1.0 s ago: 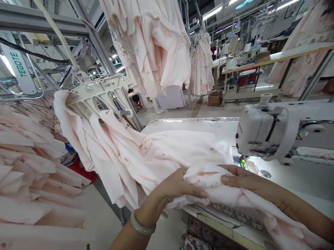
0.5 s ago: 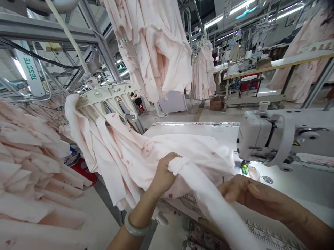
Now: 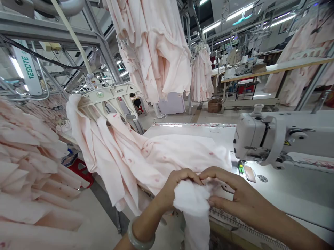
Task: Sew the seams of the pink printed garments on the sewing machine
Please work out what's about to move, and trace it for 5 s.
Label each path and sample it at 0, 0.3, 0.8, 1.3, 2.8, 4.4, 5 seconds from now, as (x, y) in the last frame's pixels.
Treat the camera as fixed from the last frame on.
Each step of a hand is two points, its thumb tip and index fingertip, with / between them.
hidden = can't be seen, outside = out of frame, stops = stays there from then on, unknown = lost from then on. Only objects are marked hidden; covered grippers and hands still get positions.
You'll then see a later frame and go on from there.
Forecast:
pink printed garment: (192, 194) (191, 197) (192, 190) (187, 192) (205, 200) (216, 192) (216, 202)
left hand: (201, 195)/(202, 188) (205, 199)/(198, 194) (187, 203)/(186, 171) (184, 175)/(183, 176) (238, 172)/(225, 170) unknown
right hand: (206, 196)/(200, 180) (206, 200)/(207, 199) (209, 187)/(217, 194) (206, 196)/(205, 195) unknown

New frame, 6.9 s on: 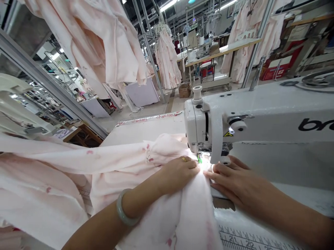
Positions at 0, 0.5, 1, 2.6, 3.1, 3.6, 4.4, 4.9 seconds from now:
pink printed garment: (172, 201) (169, 203) (170, 203) (132, 205) (141, 197) (131, 204) (138, 186) (134, 191)
left hand: (193, 173)/(196, 176) (188, 170)/(198, 172) (192, 172)/(199, 173) (133, 141)/(125, 145) (137, 153)/(140, 151) (132, 184)/(138, 173) (133, 204)/(142, 186) (135, 163)/(136, 163)
right hand: (217, 177)/(210, 182) (214, 179)/(206, 176) (214, 179)/(206, 174) unknown

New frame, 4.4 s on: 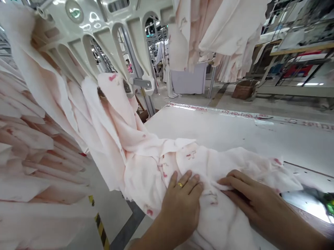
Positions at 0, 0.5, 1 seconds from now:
left hand: (193, 200)/(206, 186) (204, 157)/(206, 158) (209, 141)/(196, 145)
right hand: (224, 188)/(218, 186) (230, 187)/(238, 197) (230, 183)/(223, 184)

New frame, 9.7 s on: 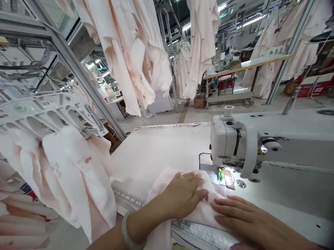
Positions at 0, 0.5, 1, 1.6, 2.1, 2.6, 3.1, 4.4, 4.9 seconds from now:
pink printed garment panel with ruffle: (180, 198) (182, 181) (182, 182) (186, 183) (183, 177) (181, 180) (178, 176) (172, 175) (171, 203)
left hand: (207, 191)/(208, 187) (217, 185)/(219, 173) (217, 184)/(212, 183) (214, 189)/(221, 192) (208, 180)/(219, 182) (208, 185)/(220, 188) (212, 184)/(225, 187) (206, 175)/(219, 177) (182, 154)/(186, 148)
right hand: (237, 242)/(216, 215) (235, 220)/(218, 196) unknown

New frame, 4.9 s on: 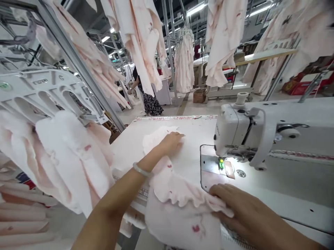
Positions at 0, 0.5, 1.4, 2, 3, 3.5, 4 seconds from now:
pink printed garment panel with ruffle: (172, 191) (181, 191) (190, 185) (191, 180) (190, 177) (190, 175) (188, 169)
left hand: (184, 145)/(188, 140) (219, 197)/(210, 179) (216, 186)/(225, 181) (213, 175)/(223, 173) (214, 175)/(219, 175) (216, 178)/(224, 179) (208, 166)/(220, 166)
right hand: (215, 206)/(214, 206) (235, 179)/(222, 168) (231, 200)/(221, 179) (229, 191)/(223, 175) (235, 188)/(226, 177) (238, 187)/(229, 180) (235, 187)/(228, 174)

